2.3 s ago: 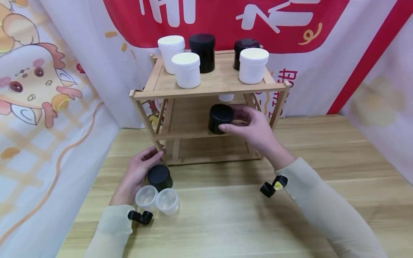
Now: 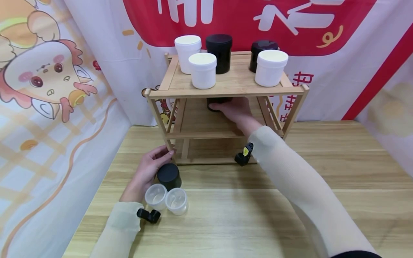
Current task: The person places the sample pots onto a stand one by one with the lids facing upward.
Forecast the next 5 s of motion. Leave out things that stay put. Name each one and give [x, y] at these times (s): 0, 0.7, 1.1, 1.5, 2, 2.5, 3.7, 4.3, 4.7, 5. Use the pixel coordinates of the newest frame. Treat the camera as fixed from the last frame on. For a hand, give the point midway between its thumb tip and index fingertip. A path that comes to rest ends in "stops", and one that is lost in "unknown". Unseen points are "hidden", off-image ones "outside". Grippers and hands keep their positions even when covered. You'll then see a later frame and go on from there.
black plastic pot with lid: [169, 176] [169, 176] [169, 176] [169, 176] [169, 176] [169, 176] [172, 174] [193, 166] [214, 153] [222, 149]
right hand: [217, 95] [224, 101] [216, 127] [201, 148] [187, 164] [178, 175] [175, 176] [196, 167] [216, 155] [224, 152]

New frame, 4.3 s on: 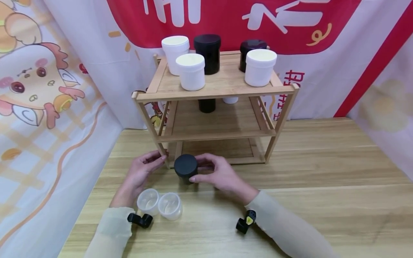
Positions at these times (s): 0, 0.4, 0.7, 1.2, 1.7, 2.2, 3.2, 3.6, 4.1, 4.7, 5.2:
black plastic pot with lid: [186, 168] [206, 154] [215, 151] [226, 143] [236, 119] [238, 114] [236, 111] stops
right hand: [189, 169] [208, 157] [217, 154] [229, 146] [237, 122] [238, 117] [236, 110] [236, 109] [235, 107] [242, 108] [233, 139]

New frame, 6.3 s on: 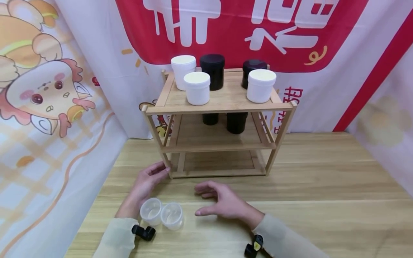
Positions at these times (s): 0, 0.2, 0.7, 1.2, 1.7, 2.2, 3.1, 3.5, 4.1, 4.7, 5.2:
clear plastic pot with lid: [172, 216] [172, 216] [172, 216] [172, 216] [172, 216] [172, 216] [183, 193] [196, 173] [214, 143] [214, 134] [210, 132]
right hand: [193, 200] [188, 202] [180, 207] [176, 209] [171, 215] [169, 216] [181, 193] [194, 174] [212, 143] [212, 133] [208, 131]

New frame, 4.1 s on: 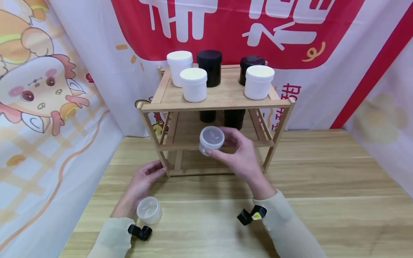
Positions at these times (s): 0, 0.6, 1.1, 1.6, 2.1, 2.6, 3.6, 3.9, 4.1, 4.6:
clear plastic pot with lid: [212, 140] [211, 132] [208, 130] [206, 127] [206, 124] stops
right hand: [209, 141] [209, 131] [206, 129] [203, 126] [204, 125] [207, 123] [211, 123] [213, 131] [210, 136] [213, 152]

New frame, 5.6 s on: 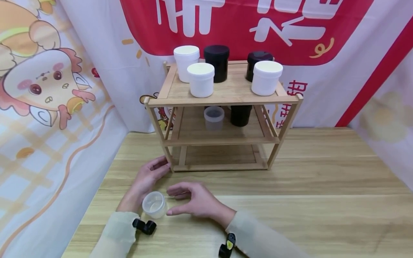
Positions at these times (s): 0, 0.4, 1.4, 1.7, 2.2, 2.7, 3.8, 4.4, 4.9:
clear plastic pot with lid: [154, 204] [154, 205] [170, 202] [187, 194] [193, 192] [193, 190] [198, 167] [191, 147] [185, 132]
right hand: [165, 200] [156, 204] [170, 200] [187, 193] [194, 190] [194, 189] [199, 167] [193, 146] [186, 131]

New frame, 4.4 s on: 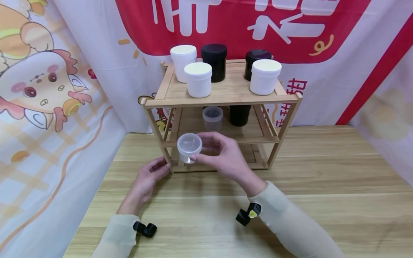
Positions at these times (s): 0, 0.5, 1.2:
clear plastic pot with lid: [190, 148] [183, 133] hidden
right hand: [192, 147] [184, 131] unknown

